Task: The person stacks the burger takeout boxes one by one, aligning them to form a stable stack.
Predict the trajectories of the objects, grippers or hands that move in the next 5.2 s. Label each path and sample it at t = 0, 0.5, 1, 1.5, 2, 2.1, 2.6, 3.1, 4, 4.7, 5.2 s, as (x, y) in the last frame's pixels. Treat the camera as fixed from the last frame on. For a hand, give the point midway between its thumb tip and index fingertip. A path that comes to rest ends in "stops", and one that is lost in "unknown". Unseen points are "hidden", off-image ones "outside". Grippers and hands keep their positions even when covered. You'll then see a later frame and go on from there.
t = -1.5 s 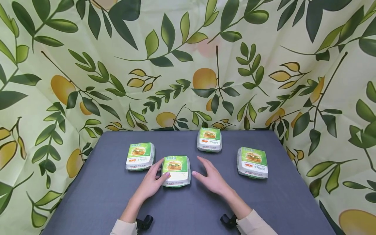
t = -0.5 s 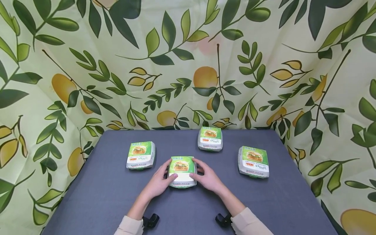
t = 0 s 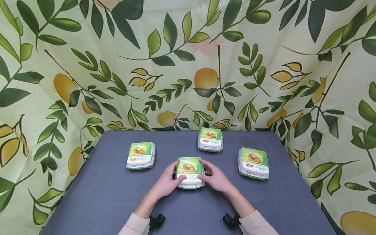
green and white burger box: (254, 163) (254, 163) (254, 163) (254, 163) (254, 163) (254, 163) (254, 163) (253, 163) (249, 162) (238, 164) (230, 163)
left hand: (183, 169) (190, 169) (191, 173) stops
right hand: (200, 169) (206, 169) (210, 170) (228, 172) (249, 169) (253, 167) (264, 164) (265, 164) (258, 164) (247, 165) (240, 165)

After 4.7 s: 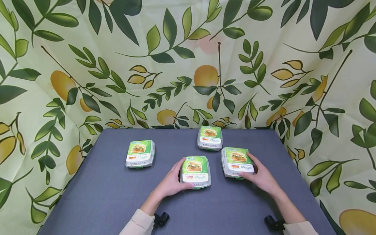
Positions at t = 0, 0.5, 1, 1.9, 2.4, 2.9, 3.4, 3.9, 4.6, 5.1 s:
green and white burger box: (238, 163) (230, 162) (222, 161) (211, 163) (205, 164) (201, 164) (197, 164) stops
right hand: (247, 163) (239, 163) (232, 163) (219, 165) (215, 166) (212, 165) (208, 166) (208, 167) (209, 167) (217, 161)

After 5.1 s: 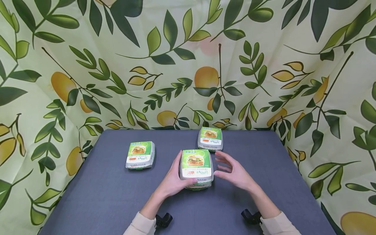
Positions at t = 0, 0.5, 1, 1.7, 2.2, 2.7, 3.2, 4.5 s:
green and white burger box: (210, 139) (210, 139) (210, 139) (211, 139) (211, 139) (212, 141) (218, 142) (223, 139)
right hand: (217, 163) (224, 147) (224, 138) (218, 139) (217, 140) (220, 142) (226, 142) (233, 141)

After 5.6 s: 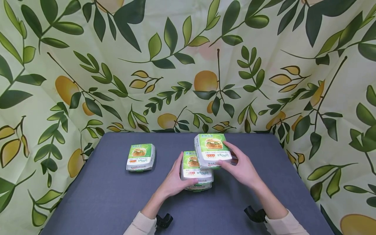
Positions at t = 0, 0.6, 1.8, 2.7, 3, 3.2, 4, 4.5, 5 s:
green and white burger box: (213, 150) (209, 153) (202, 155) (199, 156) stops
left hand: (191, 167) (191, 167) (186, 161) (190, 157) (190, 155) (190, 155) (189, 153) (189, 154) (185, 155)
right hand: (223, 153) (219, 156) (215, 157) (212, 159) stops

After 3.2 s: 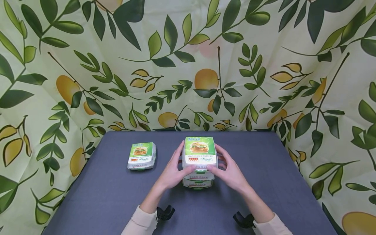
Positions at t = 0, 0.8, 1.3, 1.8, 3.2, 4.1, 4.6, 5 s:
left hand: (190, 154) (190, 152) (190, 153) (186, 153) (144, 148) (140, 155) (141, 156) (143, 153)

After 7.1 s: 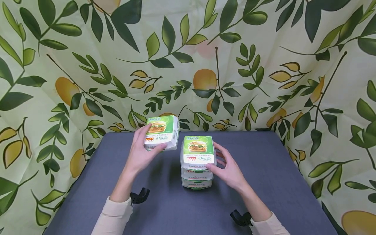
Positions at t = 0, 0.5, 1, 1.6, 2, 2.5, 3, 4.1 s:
green and white burger box: (161, 133) (169, 132) (178, 134) (186, 138) (188, 139) (191, 138) (195, 138) (199, 138)
left hand: (158, 135) (167, 135) (176, 136) (185, 140) (187, 141) (190, 140) stops
right hand: (212, 155) (212, 155) (212, 155) (212, 154) (215, 152) (212, 148) (211, 146) (217, 142)

